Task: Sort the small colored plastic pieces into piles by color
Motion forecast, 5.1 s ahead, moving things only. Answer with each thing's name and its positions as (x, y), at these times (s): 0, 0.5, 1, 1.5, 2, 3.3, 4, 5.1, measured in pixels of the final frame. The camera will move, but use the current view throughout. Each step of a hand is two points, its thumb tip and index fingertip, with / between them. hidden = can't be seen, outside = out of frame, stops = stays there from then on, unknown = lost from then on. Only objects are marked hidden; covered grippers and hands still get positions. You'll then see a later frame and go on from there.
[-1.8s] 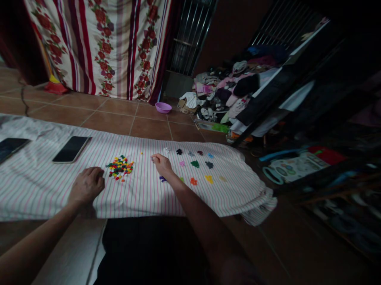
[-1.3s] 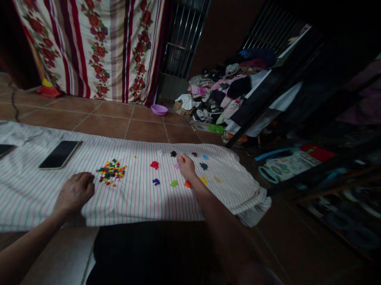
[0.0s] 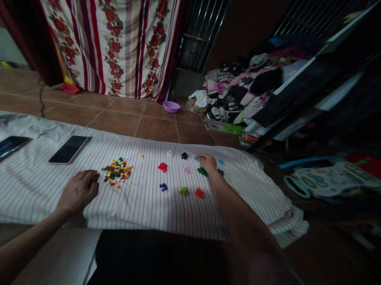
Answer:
small dark gray plastic piece: hidden hidden hidden hidden hidden (130, 168) (182, 165) (220, 171)
right hand: (203, 159)/(198, 157) (192, 154)/(188, 152) (155, 163)/(149, 163) (130, 172)/(125, 174) (125, 174)/(126, 175) (134, 171)/(129, 169) (184, 168)/(181, 165) (225, 175)/(219, 171)

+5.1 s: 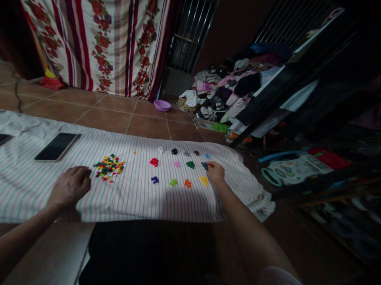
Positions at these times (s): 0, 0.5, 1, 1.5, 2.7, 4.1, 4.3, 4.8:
small dark gray plastic piece: hidden hidden hidden hidden hidden (128, 160) (134, 159) (163, 157)
right hand: (210, 167)/(205, 164) (207, 165)/(203, 163) (182, 158)/(178, 156) (138, 161)/(134, 162) (118, 167)/(115, 166) (131, 161)/(126, 161) (138, 161)/(134, 161) (166, 159)/(163, 157)

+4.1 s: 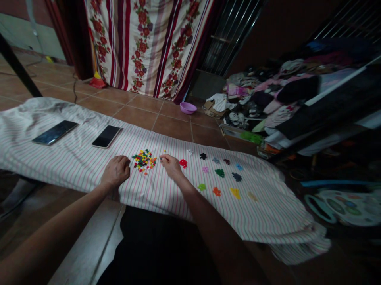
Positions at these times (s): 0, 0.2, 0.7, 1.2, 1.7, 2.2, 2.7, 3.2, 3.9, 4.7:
small dark gray plastic piece: (160, 158) (165, 158) (193, 161) (231, 171) (238, 175) (238, 176) (238, 177) hidden hidden hidden
right hand: (163, 159)/(158, 159) (169, 160)/(164, 159) (196, 163)/(193, 161) (234, 172)/(231, 170) (242, 178)/(238, 175) (242, 180)/(236, 177) (242, 180)/(237, 177) (219, 165)/(215, 163) (163, 161)/(158, 161) (150, 161)/(147, 159)

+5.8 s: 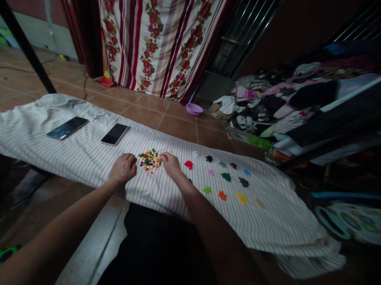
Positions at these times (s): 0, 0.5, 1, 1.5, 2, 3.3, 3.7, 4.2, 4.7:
small dark gray plastic piece: (161, 155) (175, 157) (222, 167) (246, 180) (245, 181) hidden hidden hidden hidden
right hand: (163, 157)/(158, 157) (177, 159)/(174, 159) (224, 170)/(221, 167) (247, 184)/(244, 181) (247, 185)/(242, 181) (199, 161)/(194, 160) (162, 159)/(157, 158) (151, 157)/(146, 157) (150, 156)/(148, 157)

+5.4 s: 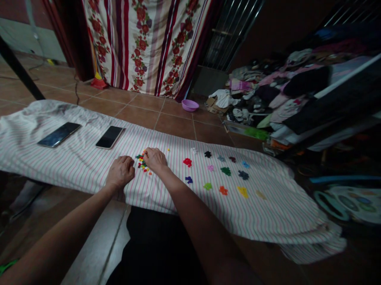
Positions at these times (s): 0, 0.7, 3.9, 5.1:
small dark gray plastic piece: (144, 153) (165, 155) hidden hidden
right hand: (146, 155)/(145, 155) (167, 156)/(164, 155) (207, 162)/(204, 161) (150, 164)/(148, 166)

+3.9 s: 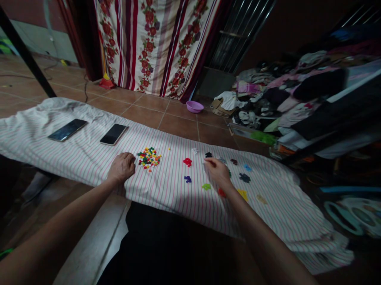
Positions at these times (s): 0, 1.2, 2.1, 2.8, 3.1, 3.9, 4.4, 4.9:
small black plastic piece: hidden hidden (154, 158) (198, 154) (208, 156) (212, 156) hidden hidden
right hand: (208, 163)/(205, 162) (151, 162)/(149, 164) (154, 159)/(153, 159) (200, 156)/(197, 154) (210, 159)/(209, 156) (215, 156)/(212, 155) (198, 156)/(194, 155) (162, 161)/(158, 160)

